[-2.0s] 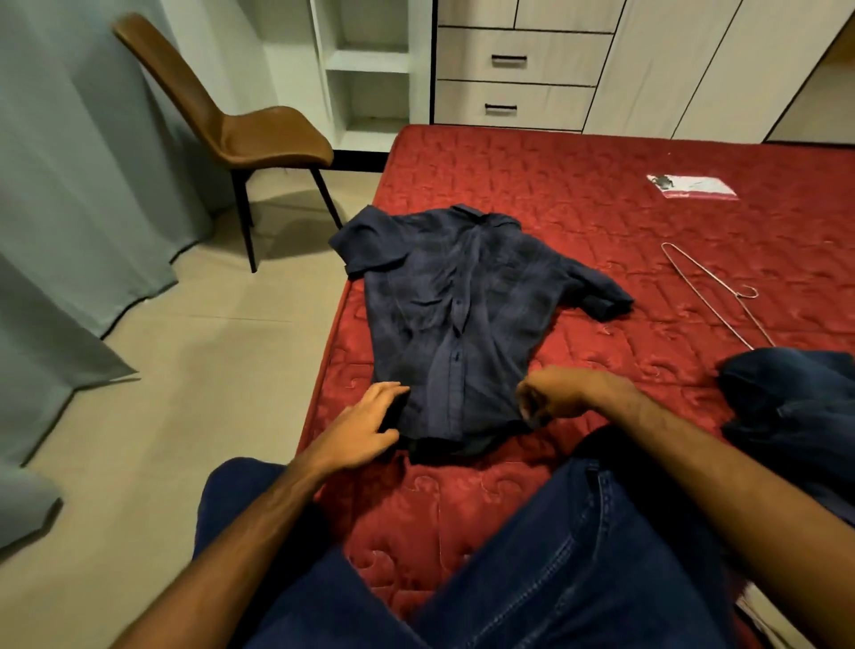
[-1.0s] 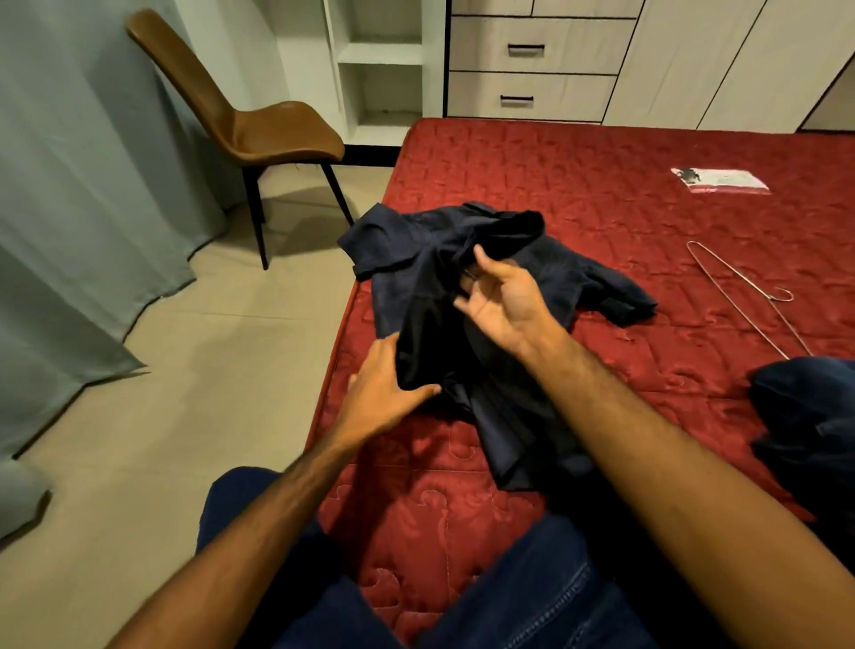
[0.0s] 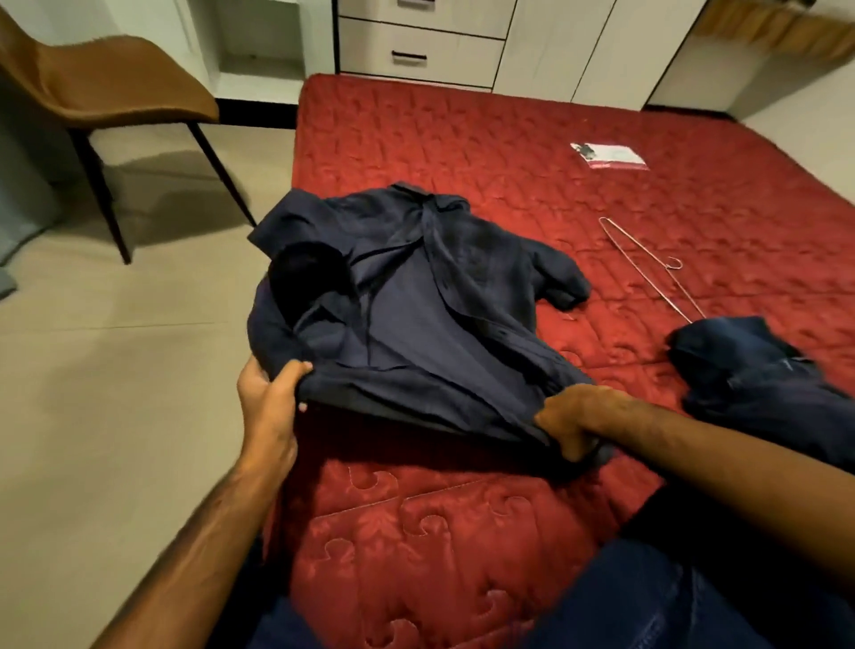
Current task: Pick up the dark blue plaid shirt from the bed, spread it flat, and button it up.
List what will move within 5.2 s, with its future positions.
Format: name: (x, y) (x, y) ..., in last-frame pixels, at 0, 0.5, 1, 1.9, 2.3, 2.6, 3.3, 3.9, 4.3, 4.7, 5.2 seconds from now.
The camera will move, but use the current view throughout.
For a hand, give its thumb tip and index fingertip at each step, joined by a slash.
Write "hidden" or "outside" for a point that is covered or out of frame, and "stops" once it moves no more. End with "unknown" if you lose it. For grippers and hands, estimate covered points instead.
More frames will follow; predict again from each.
dark blue plaid shirt: (421, 314) (480, 378) (496, 382) (484, 389) (487, 394) (510, 408) (503, 427) (489, 417) (479, 390) (441, 335) (422, 298)
left hand: (310, 363)/(297, 349) (405, 514)/(370, 463) (401, 452)/(388, 411) (376, 573)/(356, 559) (356, 549)/(338, 534) (330, 586)/(353, 533) (379, 531)/(378, 529) (315, 515)/(298, 474) (401, 357)/(392, 337) (363, 225)/(342, 219) (346, 192)/(343, 173)
right hand: (575, 446)/(569, 442) (641, 482)/(636, 466) (511, 558)/(480, 526) (358, 377)/(360, 338) (426, 386)/(431, 372) (560, 554)/(551, 523) (498, 526)/(500, 470) outside (530, 330)/(520, 316) (461, 227)/(479, 237) (465, 190)/(468, 185)

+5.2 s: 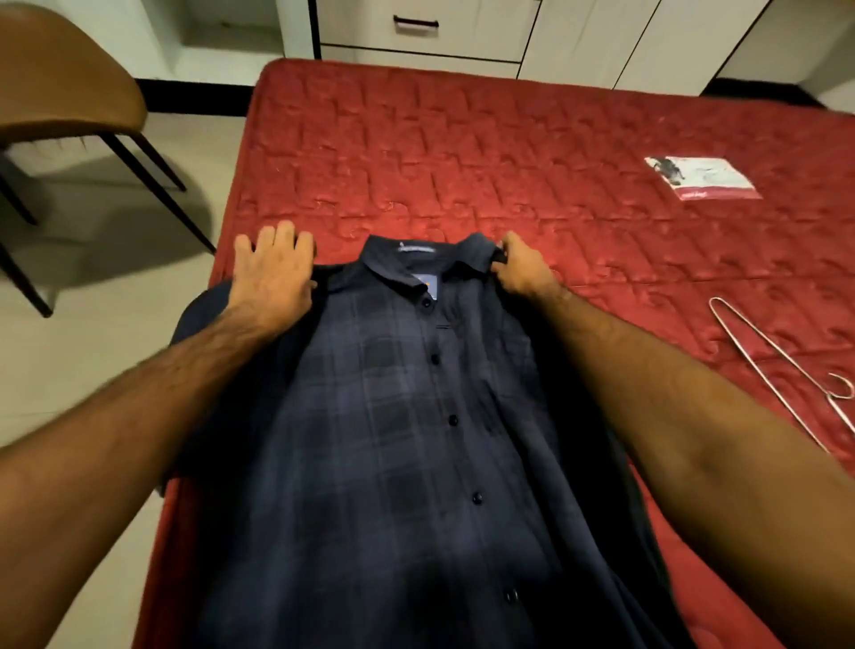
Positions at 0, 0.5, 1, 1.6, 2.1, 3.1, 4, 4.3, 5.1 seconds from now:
dark blue plaid shirt: (427, 462) (445, 474) (474, 515) outside outside outside outside outside outside
left hand: (302, 284)/(294, 253) (460, 370)/(438, 345) (517, 468)/(482, 409) outside outside outside outside outside outside
right hand: (497, 267)/(502, 258) (587, 338)/(617, 359) (771, 372)/(782, 336) outside outside outside outside outside outside

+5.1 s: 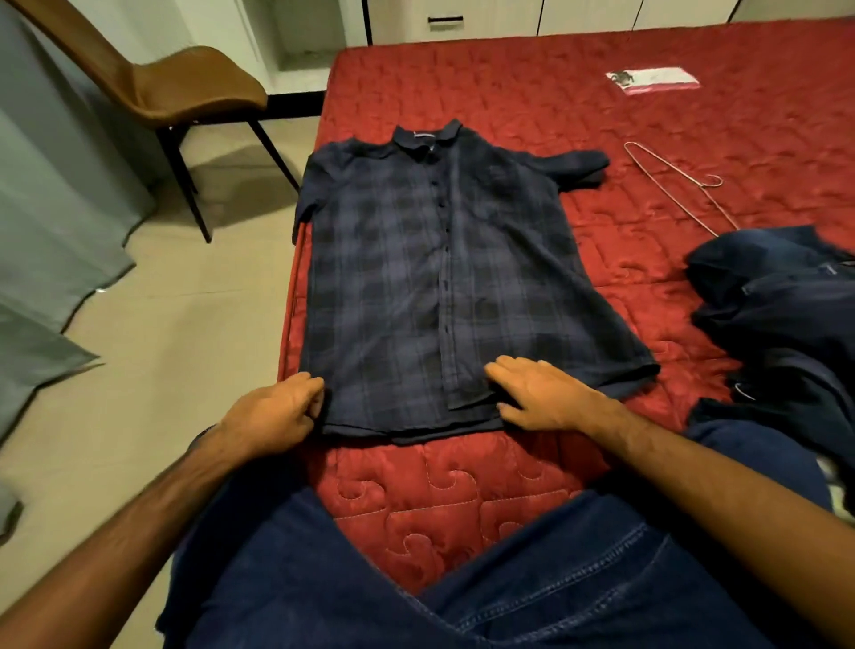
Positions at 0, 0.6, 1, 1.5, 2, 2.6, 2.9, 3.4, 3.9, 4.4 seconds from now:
left hand: (299, 417)/(307, 414) (445, 373)/(437, 352) (499, 384)/(504, 364) (459, 344)/(458, 329) (478, 340)/(476, 341) (467, 337)/(478, 330) (468, 336)/(474, 325) (470, 335)/(471, 328) (468, 334)/(470, 333) (473, 326)/(468, 332)
right hand: (498, 410)/(494, 384) (510, 423)/(492, 408) (464, 326)/(488, 343) (506, 322)/(505, 330) (505, 313)/(513, 312) (507, 335)/(501, 325) (486, 335)/(491, 334) (482, 333)/(485, 330) (478, 338)/(479, 335) (474, 341)/(484, 340)

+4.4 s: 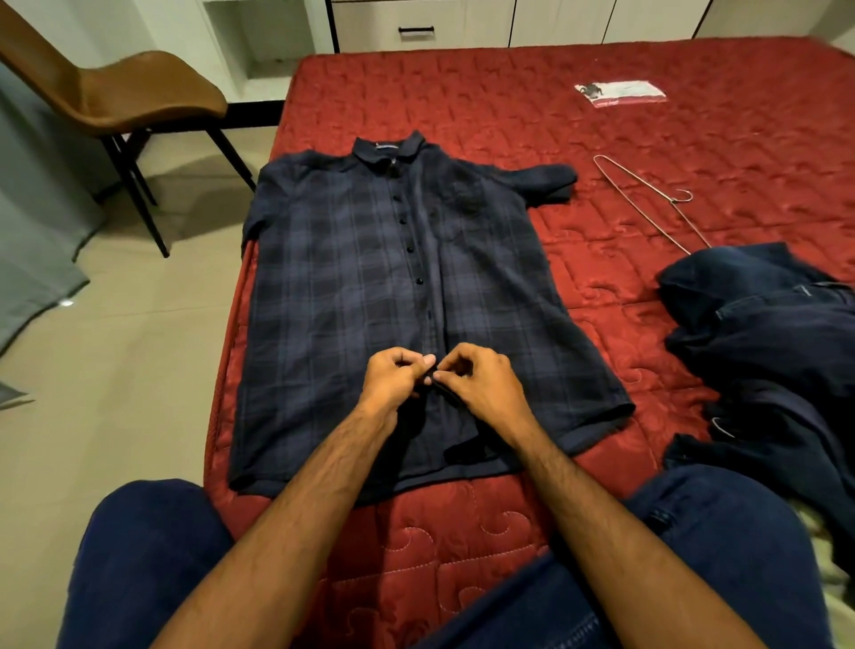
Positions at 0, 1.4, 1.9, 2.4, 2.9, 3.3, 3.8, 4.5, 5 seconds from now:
left hand: (433, 357)/(427, 363) (434, 378)/(427, 363) (435, 382)/(431, 365) (439, 465)/(432, 424) (444, 428)/(437, 426) (437, 358)/(420, 320) (431, 345)/(441, 302) (433, 331)/(430, 330) (427, 331)/(425, 331)
right hand: (432, 376)/(444, 373) (551, 436)/(517, 387) (620, 419)/(585, 378) (545, 460)/(507, 400) (545, 448)/(539, 449) (446, 341)/(431, 334) (431, 332)/(450, 331) (438, 335)/(453, 326) (443, 335)/(440, 332)

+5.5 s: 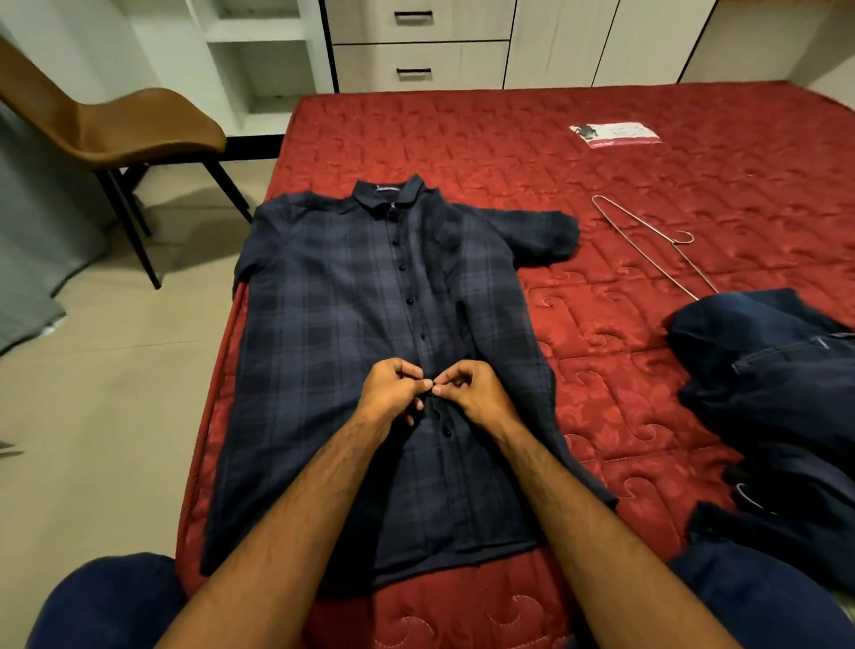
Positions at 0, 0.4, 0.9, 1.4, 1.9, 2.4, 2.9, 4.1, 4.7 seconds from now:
left hand: (429, 384)/(421, 379) (428, 390)/(413, 376) (421, 384)/(410, 373) (433, 382)/(413, 334) (406, 342)/(408, 324) (421, 337)/(418, 335) (420, 330)/(420, 328) (416, 333)/(408, 330) (432, 333)/(409, 321)
right hand: (436, 394)/(441, 388) (442, 400)/(444, 391) (434, 384)/(439, 385) (529, 305)/(528, 306) (410, 343)/(438, 333) (437, 337)/(445, 333) (427, 336)/(431, 331) (423, 339)/(427, 337) (407, 305)/(422, 293)

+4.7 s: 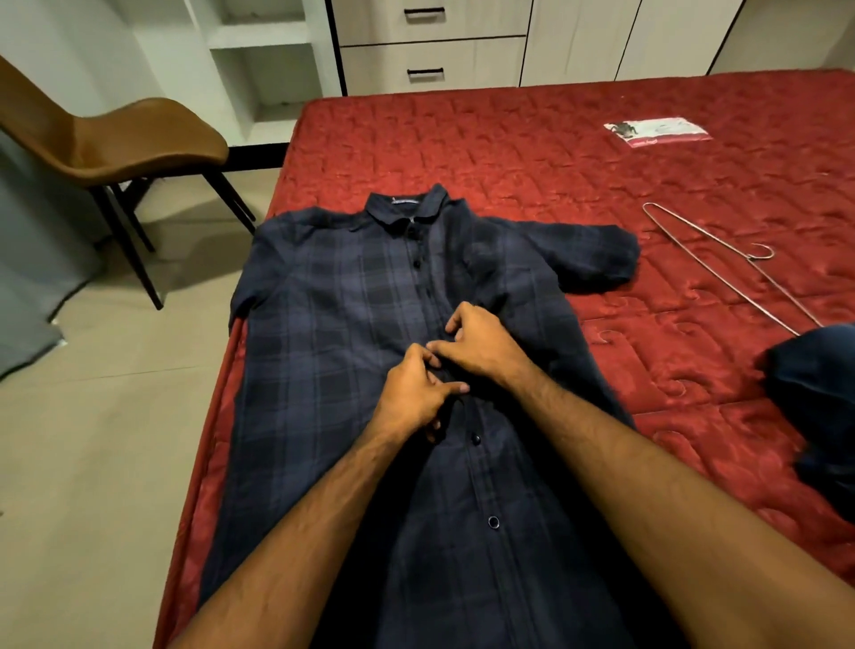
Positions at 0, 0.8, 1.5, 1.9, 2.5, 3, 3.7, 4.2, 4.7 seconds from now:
dark blue plaid shirt: (430, 401) (426, 395) (427, 394) (424, 399) (428, 383) (420, 370) (412, 374) stops
left hand: (468, 383)/(438, 367) (438, 339)/(438, 341) (438, 323)/(434, 336) (430, 340)/(419, 332) (431, 328)/(421, 293) (407, 299)/(411, 284) (426, 297)/(422, 293) stops
right hand: (434, 347)/(453, 332) (458, 336)/(459, 339) (450, 336)/(446, 336) (435, 350)/(444, 345) (439, 293)/(446, 293) (415, 297)/(445, 286) (440, 288)/(442, 289) (430, 297)/(435, 294) (424, 298)/(427, 290)

